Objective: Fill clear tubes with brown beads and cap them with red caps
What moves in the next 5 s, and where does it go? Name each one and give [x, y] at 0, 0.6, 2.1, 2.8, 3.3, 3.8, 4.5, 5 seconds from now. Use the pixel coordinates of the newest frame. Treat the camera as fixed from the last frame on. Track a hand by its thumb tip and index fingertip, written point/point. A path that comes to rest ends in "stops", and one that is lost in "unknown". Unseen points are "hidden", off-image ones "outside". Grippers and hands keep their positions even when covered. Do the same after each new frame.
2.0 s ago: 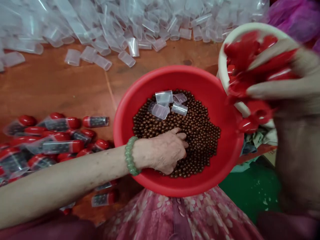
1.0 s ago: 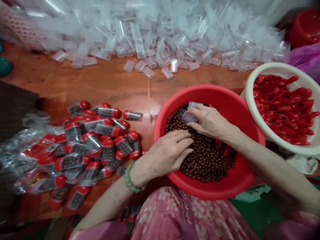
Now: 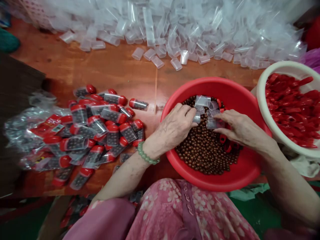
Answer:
clear plastic tube: [214, 122] hidden [186, 125] [196, 125] [195, 123] [196, 124] [194, 122] [196, 125]
red cap: hidden hidden hidden [224, 120] [215, 113] [213, 124] [209, 124] [210, 116]
left hand: [195, 123]/[193, 114] [184, 117]/[194, 108] [200, 133]/[202, 121] [207, 133]/[208, 122] [205, 130]/[206, 122] [205, 128]/[206, 120] [202, 128]/[204, 125] [204, 129]/[205, 127]
right hand: [214, 128]/[211, 120] [200, 136]/[194, 133] [229, 123]/[221, 119] [224, 123]/[225, 126] [235, 102]/[246, 97] [223, 106]/[231, 107] [212, 129]/[205, 122] [212, 119]/[211, 109]

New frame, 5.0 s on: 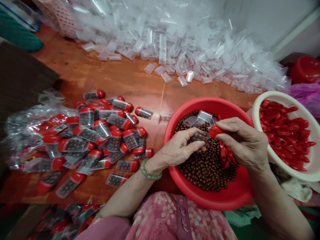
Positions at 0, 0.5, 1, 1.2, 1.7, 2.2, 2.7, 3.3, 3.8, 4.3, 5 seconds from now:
clear plastic tube: [200, 139] [200, 140] [201, 136] [199, 137] [196, 136] [194, 135] [194, 135] [193, 137] [196, 136] [199, 139] [203, 144]
red cap: [215, 132] [211, 137] [213, 127] [207, 128] [201, 128] [199, 127] [198, 128] [197, 130] [203, 132] [214, 146] [210, 141]
left hand: [208, 144]/[209, 142] [207, 144]/[208, 146] [206, 143]/[209, 140] [207, 143]/[209, 140] [206, 141]/[211, 138] [206, 138]/[204, 139] [207, 138]/[210, 138] [209, 141]/[210, 140] [202, 138]/[208, 134] [204, 146]/[216, 143] [210, 149]/[212, 148]
right hand: [216, 135]/[217, 126] [215, 144]/[208, 133] [214, 131]/[216, 119] [208, 132]/[208, 123] [200, 139]/[204, 124] [191, 141]/[199, 121] [192, 143]/[195, 118] [190, 144]/[194, 122] [207, 132]/[204, 130] [218, 151]/[190, 125] [213, 140]/[193, 124]

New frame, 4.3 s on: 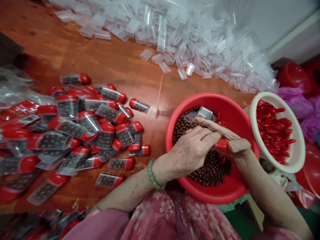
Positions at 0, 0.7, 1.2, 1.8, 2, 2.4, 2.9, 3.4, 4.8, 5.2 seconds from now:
clear plastic tube: [205, 137] [208, 142] [201, 136] [201, 136] [202, 136] [196, 136] [208, 138] hidden [28, 134] [28, 134]
red cap: [222, 144] [217, 138] [207, 128] [205, 128] [205, 129] [203, 122] [209, 128] [51, 111] [32, 120] [32, 120]
clear plastic tube: hidden hidden hidden hidden hidden hidden hidden [214, 123] [207, 136] [205, 137]
left hand: [210, 144]/[223, 141] [218, 147]/[217, 145] [218, 136]/[212, 140] [220, 134]/[211, 141] [223, 135]/[211, 143] [207, 117]/[212, 137] [220, 130]/[216, 143] [75, 109]/[65, 101] [176, 107]/[182, 104] [180, 130]/[190, 123]
right hand: [229, 149]/[195, 122] [224, 138]/[199, 120] [191, 149]/[205, 115] [194, 145]/[203, 119] [196, 145]/[203, 120] [187, 149]/[206, 112] [196, 148]/[216, 120] [212, 127]/[211, 119] [207, 139]/[207, 141] [190, 145]/[188, 147]

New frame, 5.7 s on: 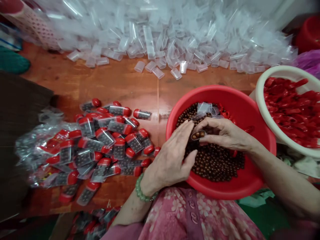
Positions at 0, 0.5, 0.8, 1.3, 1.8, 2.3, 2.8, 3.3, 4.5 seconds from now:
clear plastic tube: [198, 135] [203, 133] [203, 128] [200, 128] [200, 125] [193, 125] [201, 134] [198, 129] [194, 126]
left hand: [192, 148]/[195, 122] [202, 141]/[206, 125] [203, 135]/[208, 120] [202, 130]/[206, 117] [201, 131]/[198, 124] [198, 130]/[199, 118] [206, 138]/[204, 128] [209, 137]/[205, 127] [210, 138]/[201, 118]
right hand: [198, 141]/[195, 136] [204, 139]/[194, 132] [203, 137]/[208, 126] [204, 135]/[216, 130] [199, 135]/[198, 113] [204, 142]/[212, 131] [241, 115]/[240, 113] [224, 125]/[222, 121] [218, 129]/[217, 124]

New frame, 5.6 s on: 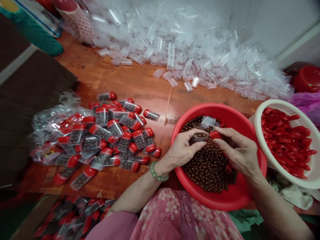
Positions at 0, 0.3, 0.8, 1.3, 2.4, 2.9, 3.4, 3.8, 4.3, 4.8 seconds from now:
red cap: [214, 135] [206, 134] [204, 137] [201, 134] [199, 135] [205, 138] [205, 139] [204, 136] [200, 133] [200, 133]
left hand: [208, 143]/[210, 136] [210, 148]/[213, 144] [210, 148]/[212, 146] [215, 148]/[214, 145] [215, 146]/[211, 146] [208, 144]/[212, 140] [204, 146]/[205, 149] [209, 143]/[206, 147] [213, 141]/[211, 145] [213, 145]/[210, 144]
right hand: [214, 140]/[212, 129] [207, 138]/[204, 130] [204, 144]/[198, 129] [197, 147]/[196, 125] [194, 149]/[193, 124] [206, 136]/[201, 135] [202, 141]/[198, 135] [195, 155]/[199, 123] [192, 147]/[196, 123] [195, 147]/[200, 123]

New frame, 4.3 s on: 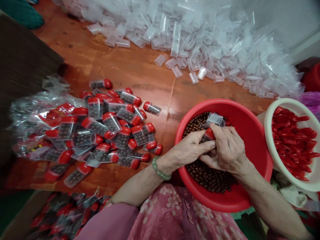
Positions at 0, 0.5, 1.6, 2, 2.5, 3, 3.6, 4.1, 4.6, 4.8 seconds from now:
clear plastic tube: [206, 140] [206, 140] [102, 116] [103, 121] stops
red cap: [210, 134] [209, 134] [105, 107] [108, 112] stops
clear plastic tube: hidden hidden [210, 120] [211, 127] [207, 135] [208, 136] [209, 137] [204, 140] [199, 142] [207, 141]
left hand: [228, 145]/[222, 147] [228, 150]/[220, 146] [120, 112]/[113, 99] [193, 128]/[199, 123] [193, 129]/[199, 124] [192, 127]/[199, 124] [197, 142]/[206, 126] [190, 136]/[203, 124] [190, 135]/[198, 124] [202, 151]/[203, 126]
right hand: [199, 147]/[208, 122] [201, 147]/[212, 123] [214, 125]/[205, 119] [213, 128]/[205, 119] [207, 139]/[204, 130] [204, 139]/[199, 141] [202, 141]/[200, 137] [209, 139]/[204, 140] [199, 146]/[195, 143] [206, 145]/[202, 141]

